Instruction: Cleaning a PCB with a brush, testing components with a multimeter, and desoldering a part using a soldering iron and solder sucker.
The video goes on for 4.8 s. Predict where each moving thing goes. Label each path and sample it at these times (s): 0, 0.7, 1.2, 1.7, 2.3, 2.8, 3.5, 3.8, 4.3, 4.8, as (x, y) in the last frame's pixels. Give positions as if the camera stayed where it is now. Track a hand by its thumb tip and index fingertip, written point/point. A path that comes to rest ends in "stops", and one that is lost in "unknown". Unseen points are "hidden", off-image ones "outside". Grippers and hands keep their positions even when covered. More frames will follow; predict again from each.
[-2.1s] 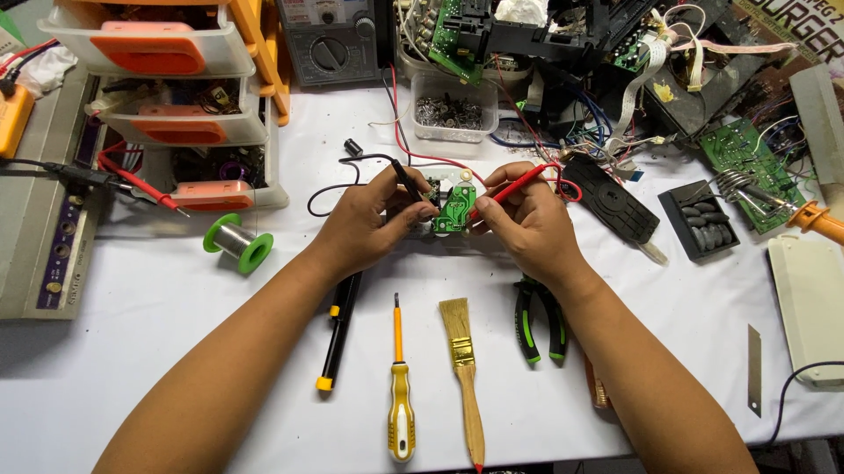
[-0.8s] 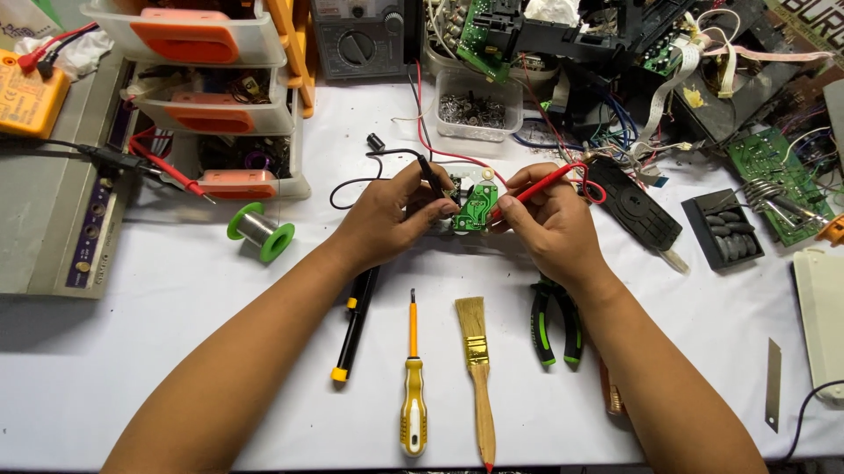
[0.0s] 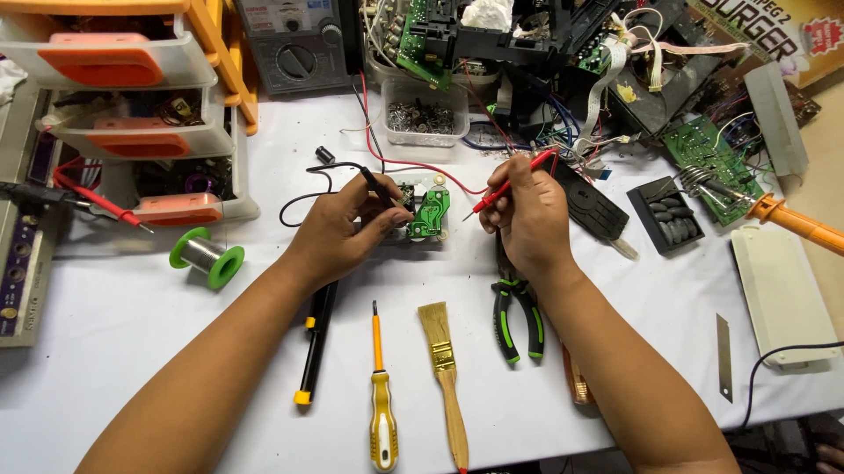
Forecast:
red multimeter probe: (510, 183) (505, 185) (517, 152) (523, 195) (455, 240) (412, 287) (401, 285) (404, 285) (402, 284) (372, 266)
black multimeter probe: (380, 190) (379, 188) (379, 188) (404, 258) (384, 343) stops
red test lead wire: (448, 176) (449, 175) (444, 169) hidden hidden (472, 305) (451, 259) stops
left hand: (403, 212)/(399, 196) (403, 210)/(399, 194) (405, 209)/(400, 193) (394, 286)/(409, 251) (414, 301)/(415, 233) (369, 306)/(376, 286) (391, 288)/(403, 275) (391, 287)/(402, 278) (391, 284)/(404, 272) (351, 265)/(361, 255)
right hand: (520, 157)/(490, 185) (506, 169)/(498, 161) (549, 152)/(508, 133) (564, 183)/(527, 159) (485, 232)/(457, 218) (423, 301)/(415, 256) (417, 296)/(404, 328) (416, 295)/(403, 324) (414, 299)/(400, 323) (418, 297)/(410, 288)

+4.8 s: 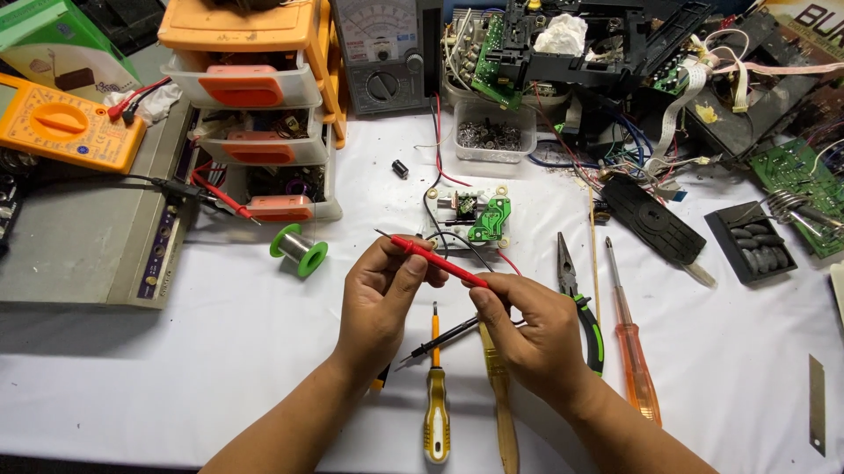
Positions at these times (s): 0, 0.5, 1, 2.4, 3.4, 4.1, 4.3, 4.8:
red multimeter probe: (439, 262) (439, 263) (436, 270) (357, 224) (442, 272) stops
red test lead wire: (510, 263) (509, 264) (504, 270) (561, 232) (481, 269) (461, 278) stops
left hand: (421, 259)/(430, 252) (424, 264)/(419, 237) (434, 276)/(390, 238) (345, 230)/(303, 185) (442, 272)/(435, 242) (449, 279)/(441, 249) (452, 279)/(444, 249) (450, 276)/(447, 241)
right hand: (478, 294)/(472, 286) (473, 295)/(464, 286) (455, 308)/(444, 301) (542, 254)/(514, 251) (471, 290)/(455, 279) (456, 305)/(453, 304) stops

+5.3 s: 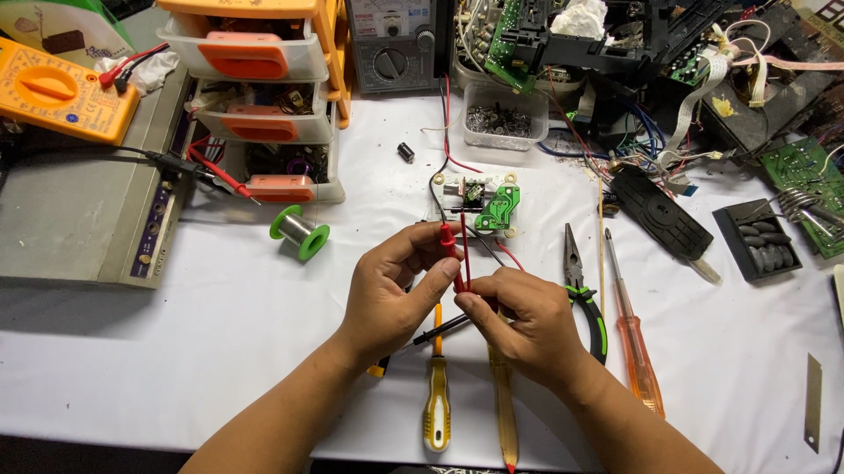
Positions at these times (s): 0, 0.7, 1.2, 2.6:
red multimeter probe: (454, 259) (448, 257) (432, 250) (532, 280)
red test lead wire: (468, 270) (467, 261) (450, 292) (517, 310)
left hand: (455, 264)/(458, 225) (449, 262)/(454, 226) (428, 257)/(436, 218) (482, 306)/(489, 292)
right hand: (462, 290)/(460, 297) (464, 279)/(459, 286) (449, 303)/(467, 309) (542, 289)/(521, 273)

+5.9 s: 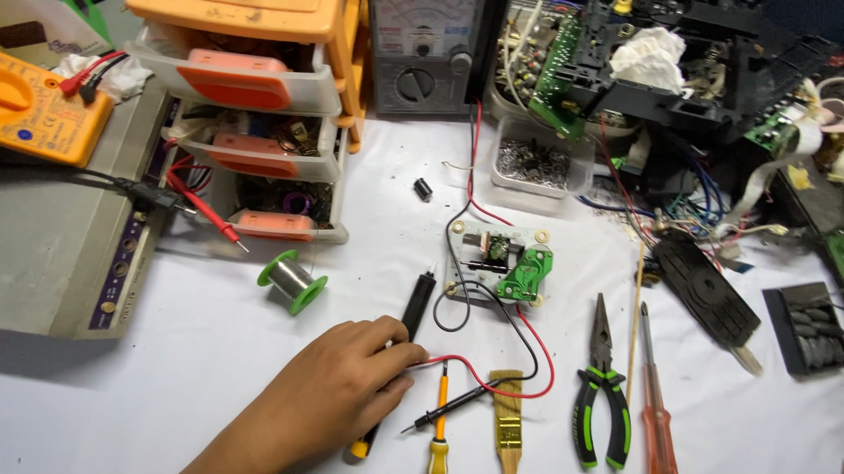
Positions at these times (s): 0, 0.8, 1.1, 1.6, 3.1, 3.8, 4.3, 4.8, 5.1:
black and yellow solder sucker: (407, 329) (407, 329) (407, 329) (407, 329) (407, 329) (401, 382) (336, 372) (392, 311) (408, 295)
left hand: (411, 379)/(422, 360) (384, 371)/(446, 331) (454, 313)/(470, 275) (506, 333)/(509, 228) (498, 423)/(521, 397) (401, 414)/(398, 357) (314, 411)/(325, 337) (375, 313)/(374, 272) (439, 319)/(438, 274)
right hand: outside/(657, 459) (623, 371)/(613, 338) (578, 324)/(575, 283) (548, 316)/(547, 249) outside unknown

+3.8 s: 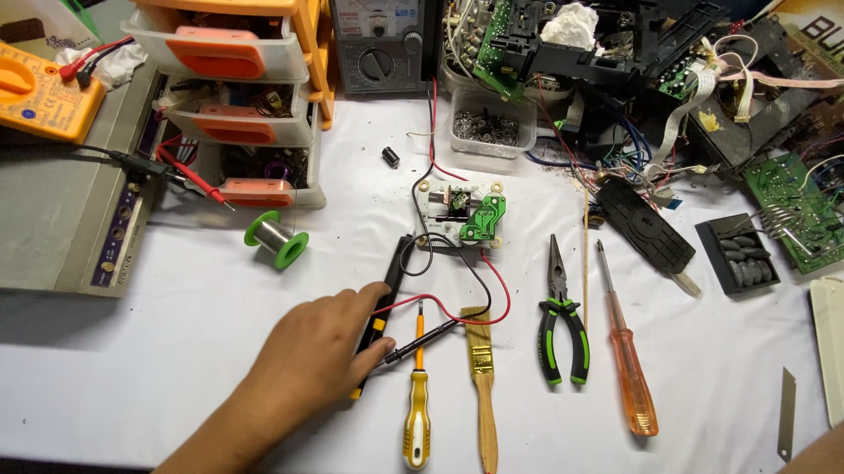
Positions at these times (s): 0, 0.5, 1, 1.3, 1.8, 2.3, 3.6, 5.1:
black and yellow solder sucker: (382, 313) (320, 298) (360, 217) (375, 210) (320, 153) (400, 110) (436, 32) (440, 134)
orange soldering iron: outside (828, 198) (789, 148) (816, 142) (696, 178) (644, 197) (647, 215) (630, 221)
left hand: (384, 341)/(378, 293) (305, 332)/(310, 267) (348, 214)/(345, 181) (402, 222)/(402, 193) (332, 175)/(350, 141) (407, 117)/(423, 88) outside/(460, 46) (465, 149)/(468, 129)

